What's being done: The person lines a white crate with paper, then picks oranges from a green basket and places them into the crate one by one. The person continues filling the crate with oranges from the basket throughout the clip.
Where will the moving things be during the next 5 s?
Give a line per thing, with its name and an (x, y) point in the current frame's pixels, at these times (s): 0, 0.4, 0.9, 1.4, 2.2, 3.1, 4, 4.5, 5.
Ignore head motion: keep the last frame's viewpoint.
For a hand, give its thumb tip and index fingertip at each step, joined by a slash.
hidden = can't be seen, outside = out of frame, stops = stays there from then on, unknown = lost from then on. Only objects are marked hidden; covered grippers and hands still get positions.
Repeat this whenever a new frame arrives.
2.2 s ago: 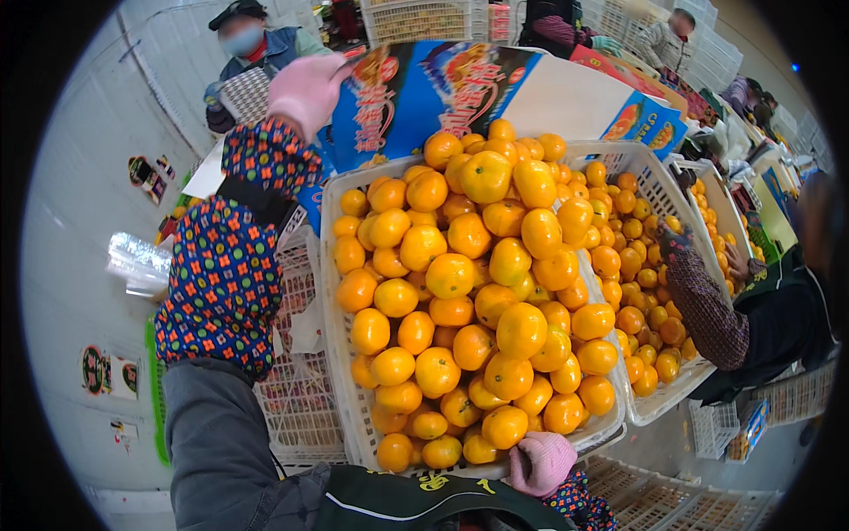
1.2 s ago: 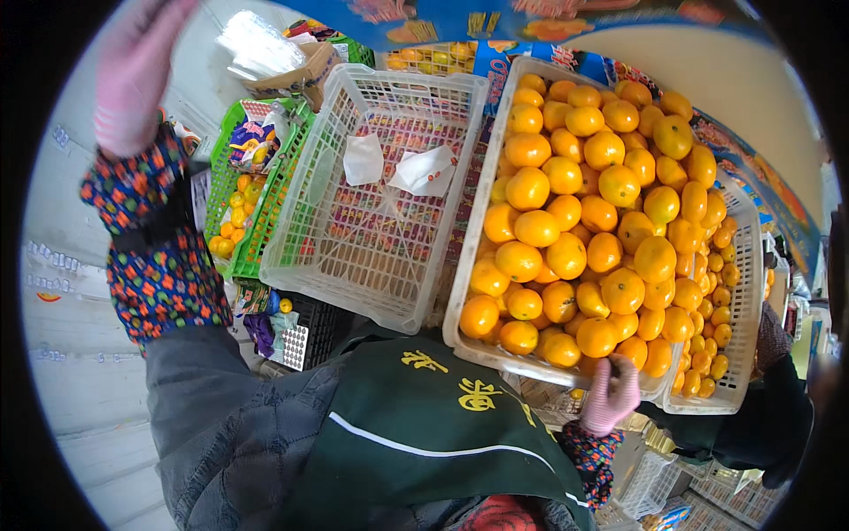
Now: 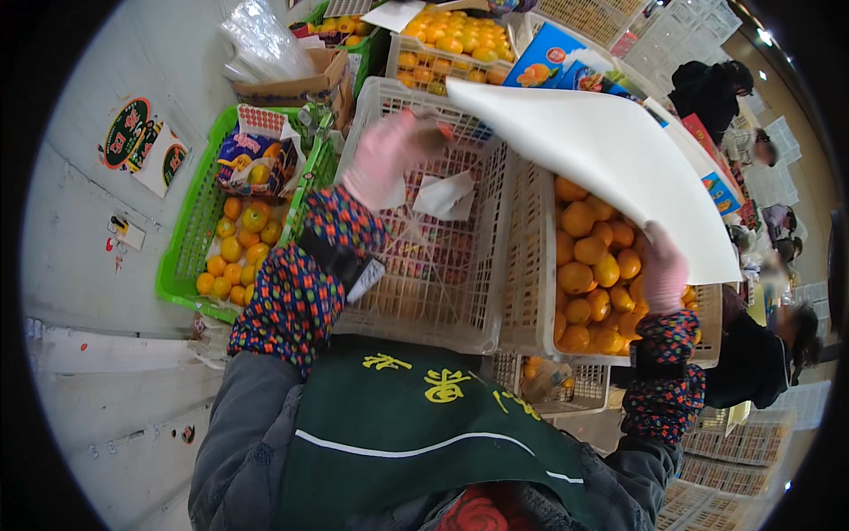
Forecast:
large blue printed paper sheet with white back: (604, 157) (711, 149) (710, 170) (706, 162) (677, 114) (531, 238) (505, 228) (527, 226) (553, 243)
small white tissue paper: (393, 192) (394, 175) (392, 173) (441, 194) (373, 198) (404, 167) (396, 260) stops
small white tissue paper with red marks: (444, 195) (444, 195) (444, 195) (459, 201) (407, 166) (440, 177) (400, 164) stops
left hand: (404, 125)/(429, 126) (403, 195)/(373, 168) (394, 178)/(382, 169) (441, 209)/(416, 180) (372, 191)/(378, 177) (434, 214)/(417, 196) (350, 198)/(326, 187) (413, 220)/(407, 209) (396, 240)/(397, 218)
right hand: (650, 242)/(650, 223) (703, 271)/(696, 268) (704, 288)/(706, 280) (695, 285)/(702, 286) (593, 228)/(597, 197) (385, 307)/(383, 300) (368, 213)/(373, 200) (433, 179)/(427, 180) (497, 196)/(506, 191)

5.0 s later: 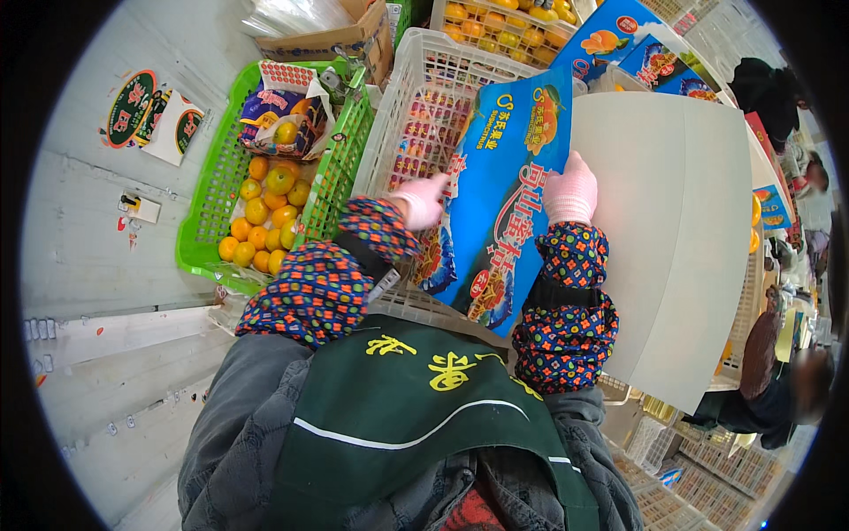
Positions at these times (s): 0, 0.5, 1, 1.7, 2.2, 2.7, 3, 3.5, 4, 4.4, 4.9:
large blue printed paper sheet with white back: (610, 232) (621, 217) (577, 211) (555, 192) (544, 190) (547, 195) (539, 187) (578, 203) (497, 209) (489, 199) (494, 200)
left hand: (438, 207)/(441, 182) (490, 239)/(498, 208) (407, 139)/(422, 140) (393, 183)/(402, 176) (395, 219)/(376, 162) (382, 173)/(370, 158) (384, 191)/(356, 155) (376, 253)/(351, 194) (376, 265)/(391, 228) (375, 267)/(394, 236) (360, 266)/(377, 231)
right hand: (556, 171)/(565, 166) (526, 183)/(545, 180) (441, 134)/(435, 133) (383, 136)/(431, 82) (373, 137)/(390, 87) (364, 137)/(386, 89) (359, 131)/(386, 84) (420, 55)/(438, 55) (436, 49)/(444, 54) (458, 43)/(464, 49) (470, 43)/(475, 53)

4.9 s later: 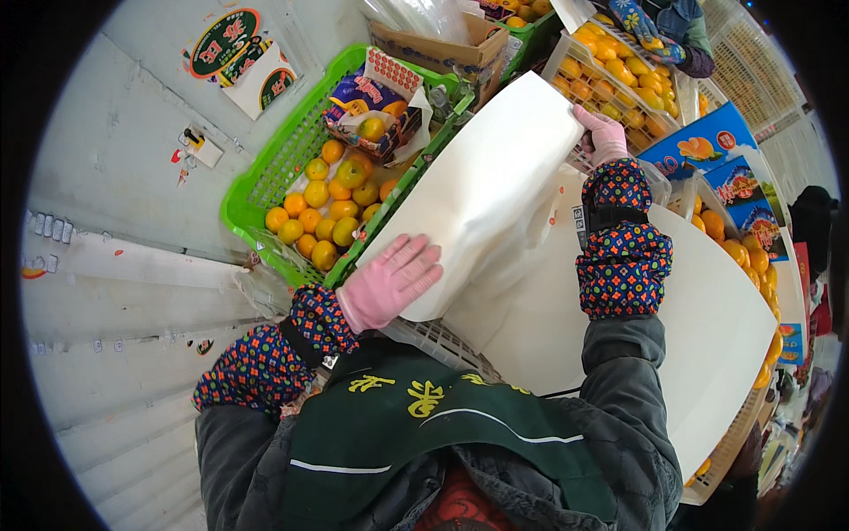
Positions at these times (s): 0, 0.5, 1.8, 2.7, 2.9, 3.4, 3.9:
large blue printed paper sheet with white back: (550, 272) (553, 269) (530, 269) (518, 269) (511, 280) (565, 259) (558, 263)
left hand: (405, 289)/(434, 264) (362, 262)/(373, 232) (458, 230)/(427, 179) (481, 213)/(455, 167) (476, 191)/(449, 172) (472, 208)/(459, 161) (462, 193)/(471, 171)
right hand: (576, 107)/(577, 118) (608, 128)/(608, 132) (531, 80)/(545, 89) (533, 93)/(543, 99) (514, 95)/(535, 94) (501, 168)/(511, 153) (465, 195)/(481, 179)

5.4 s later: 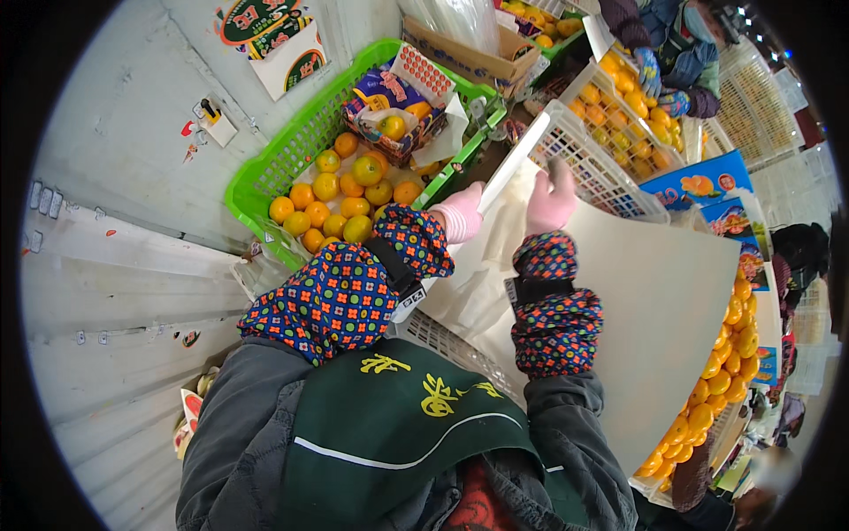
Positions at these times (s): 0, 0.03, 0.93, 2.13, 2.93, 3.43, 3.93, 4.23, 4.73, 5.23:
large blue printed paper sheet with white back: (590, 285) (600, 276) (557, 281) (545, 255) (578, 270) (532, 294) (548, 236) (544, 238) (539, 238) (528, 270)
metal clip: hidden hidden (571, 66) (535, 120) stops
left hand: (475, 217)/(479, 193) (475, 217)/(480, 193) (491, 196)/(488, 212) (533, 228)/(533, 236) (573, 318)/(609, 344) (578, 301)/(589, 309) (590, 311)/(593, 308) (597, 313)/(600, 307) (609, 312)/(609, 308) (512, 140)/(479, 94)
right hand: (544, 171)/(554, 158) (547, 156)/(559, 143) (589, 57)/(604, 69) (543, 274)/(574, 266) (579, 372)/(615, 344) (539, 363)/(581, 353) (549, 356)/(569, 347) (551, 354)/(569, 345) (560, 356)/(574, 344) (561, 357)/(574, 347)

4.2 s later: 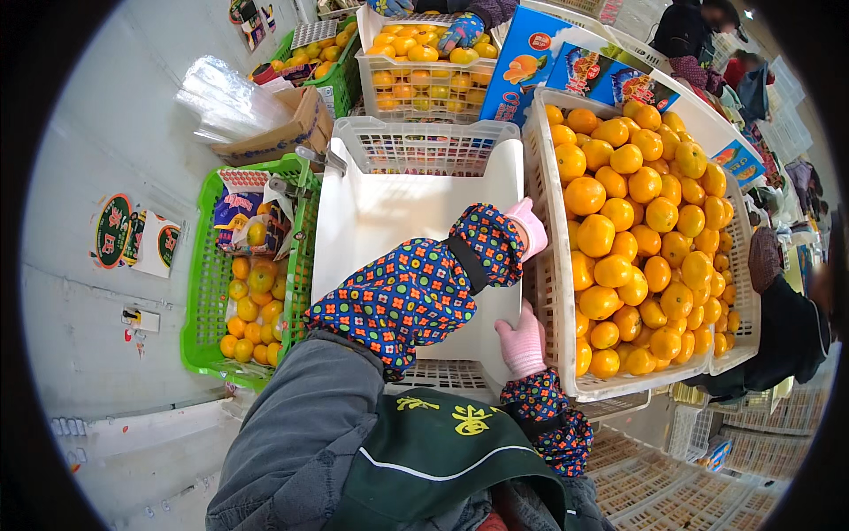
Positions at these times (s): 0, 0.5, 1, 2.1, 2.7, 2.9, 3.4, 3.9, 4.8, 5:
large blue printed paper sheet with white back: (411, 232) (410, 235) (421, 267) (437, 274) (409, 263) (409, 248) (406, 252) (417, 260) stops
small white tissue paper: (402, 318) (402, 318) (402, 318) (402, 318) (401, 319) (412, 308) (424, 319) (426, 306) hidden hidden
small white tissue paper with red marks: (407, 255) (407, 255) (407, 255) hidden (414, 257) (423, 242) (411, 197) stops
left hand: (516, 255)/(518, 247) (520, 248)/(520, 244) (324, 182)/(283, 168) (507, 144)/(487, 129) (417, 296)/(380, 265) (415, 276)/(395, 251) (424, 328)/(427, 324) (449, 287)/(463, 266) (602, 337)/(610, 317) (604, 327)/(608, 320)
right hand: (498, 321)/(513, 301) (512, 316)/(520, 296) (512, 316)/(520, 299) (499, 312)/(512, 299) (491, 308)/(505, 299) (489, 307)/(502, 298) (488, 307)/(501, 296) (495, 322)/(511, 303) (683, 282)/(701, 267) (675, 281)/(699, 249)

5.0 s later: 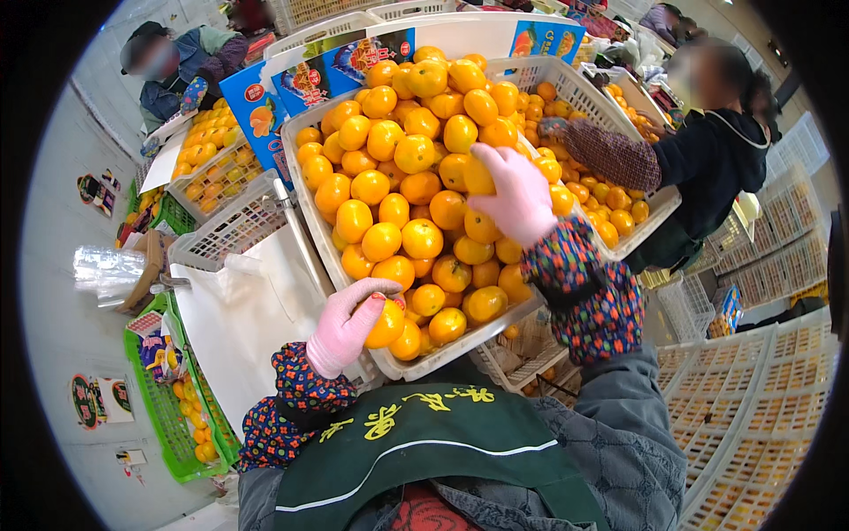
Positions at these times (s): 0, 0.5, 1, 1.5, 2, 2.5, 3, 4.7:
yellow-orange mandarin: (381, 321) (415, 304) (344, 276) hidden hidden hidden hidden hidden
left hand: (382, 302)/(395, 291) (425, 306)/(420, 273) (353, 307)/(340, 281) (179, 409)/(174, 397) (214, 394)/(204, 369) (219, 414)/(218, 394) (230, 424)/(231, 402) (201, 416)/(202, 398)
right hand: (472, 205)/(477, 155) (490, 211)/(483, 176) (509, 117)/(514, 100) (518, 102)/(535, 71) (454, 278)/(453, 231) (473, 291)/(487, 253) (471, 294)/(486, 255) (209, 353)/(214, 358)

